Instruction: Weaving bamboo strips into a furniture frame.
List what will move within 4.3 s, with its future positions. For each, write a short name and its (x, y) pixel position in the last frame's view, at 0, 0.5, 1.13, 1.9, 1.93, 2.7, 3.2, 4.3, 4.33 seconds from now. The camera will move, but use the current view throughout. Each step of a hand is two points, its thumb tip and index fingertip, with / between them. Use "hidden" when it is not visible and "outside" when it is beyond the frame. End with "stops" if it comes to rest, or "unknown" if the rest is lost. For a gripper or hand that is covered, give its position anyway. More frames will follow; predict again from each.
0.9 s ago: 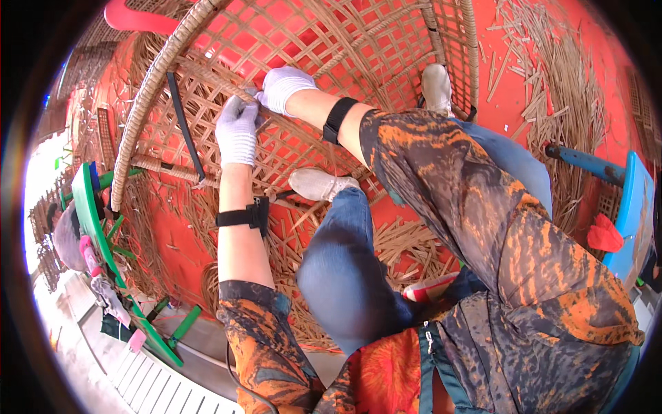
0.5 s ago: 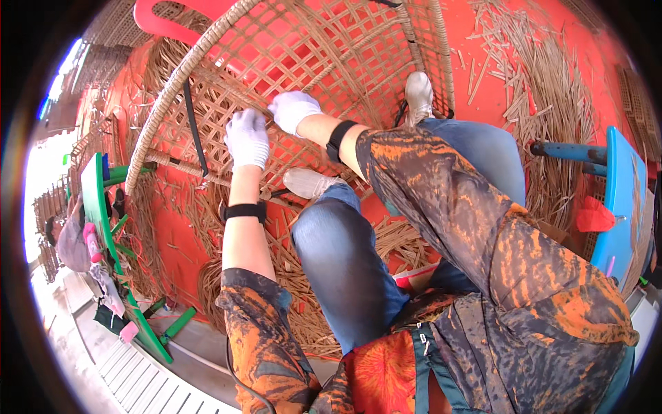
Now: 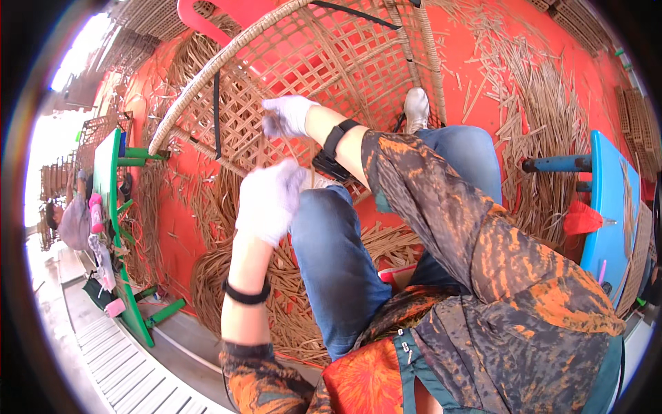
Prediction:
long thin bamboo strip: (265, 150) (306, 318) (279, 105) (275, 138) (283, 147) (282, 172) (294, 197) (324, 257) (321, 268)
woven lattice furniture frame: (308, 85) (307, 91) (310, 90) (305, 91) (309, 89) (314, 106) (309, 125) (303, 111) (298, 111)
left hand: (298, 175)/(291, 178) (254, 318)/(249, 315) (278, 112)/(273, 105) (291, 157)/(283, 162) (296, 166)/(287, 172) (268, 201)/(265, 200) (278, 214)/(275, 208) (380, 346)/(368, 348) (383, 358)/(371, 359)
right hand: (266, 105)/(265, 116) (284, 111)/(287, 112) (287, 99)/(294, 100) (267, 110)/(271, 122) (267, 107)/(270, 118) (279, 127)/(281, 138) (286, 153)/(292, 165) (286, 138)/(288, 146) (286, 136)/(288, 143)

